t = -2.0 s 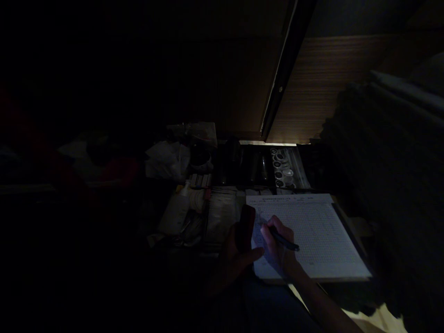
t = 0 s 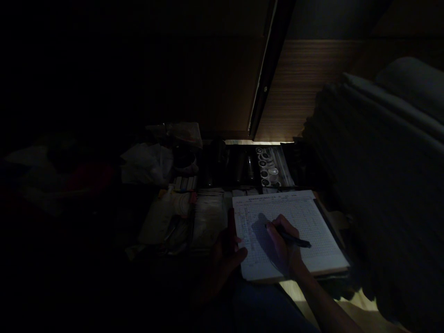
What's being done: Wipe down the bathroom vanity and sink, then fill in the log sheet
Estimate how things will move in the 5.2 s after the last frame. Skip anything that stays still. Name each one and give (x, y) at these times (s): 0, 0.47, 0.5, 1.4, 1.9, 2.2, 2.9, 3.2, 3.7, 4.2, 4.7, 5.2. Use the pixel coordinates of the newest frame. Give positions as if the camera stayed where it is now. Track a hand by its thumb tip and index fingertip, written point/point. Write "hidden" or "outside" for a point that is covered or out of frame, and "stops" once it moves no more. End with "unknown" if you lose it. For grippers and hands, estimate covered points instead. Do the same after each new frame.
black pen: (293, 239) (287, 239) (287, 240) (283, 238) (316, 240) (305, 236) (301, 237) (325, 241) (316, 236) (316, 234) (322, 234) (337, 236)
right hand: (268, 225)/(274, 234) (263, 228)/(270, 234) (263, 228)/(270, 234) (262, 226)/(269, 233) (289, 219)/(289, 223) (282, 223)/(288, 229) (280, 224)/(287, 232) (298, 222)/(304, 232) (293, 221)/(300, 230) (296, 221)/(303, 231) (299, 220)/(306, 231) (313, 220)/(316, 229)

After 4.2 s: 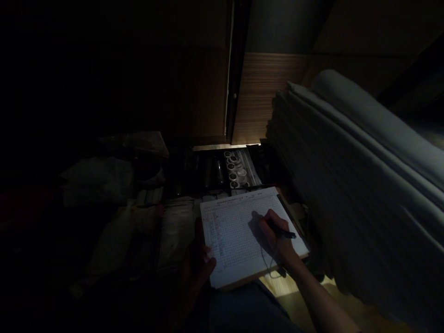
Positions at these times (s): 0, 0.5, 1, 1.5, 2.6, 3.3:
black pen: (280, 229) (285, 229) (297, 228) (295, 228) (298, 227) (290, 227)
right hand: (262, 220)/(269, 229) (265, 219)/(272, 228) (277, 216)/(281, 224) (276, 216)/(281, 224) (280, 215)/(286, 224) (272, 216)/(279, 226)

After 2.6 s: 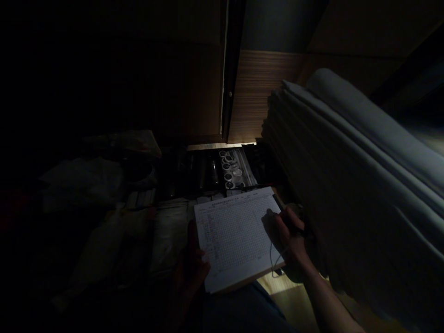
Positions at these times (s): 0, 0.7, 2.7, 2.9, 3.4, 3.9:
black pen: (293, 228) (286, 228) (288, 227) (288, 227) (284, 223) (283, 224)
left hand: (208, 258)/(200, 252) (208, 259)/(199, 252) (209, 260)/(201, 253) (208, 259)/(201, 253) (207, 262)/(201, 254) (204, 267)/(199, 253)
right hand: (276, 215)/(282, 225) (268, 217)/(275, 227) (271, 216)/(277, 225) (270, 216)/(276, 225) (265, 211)/(271, 220) (267, 212)/(272, 220)

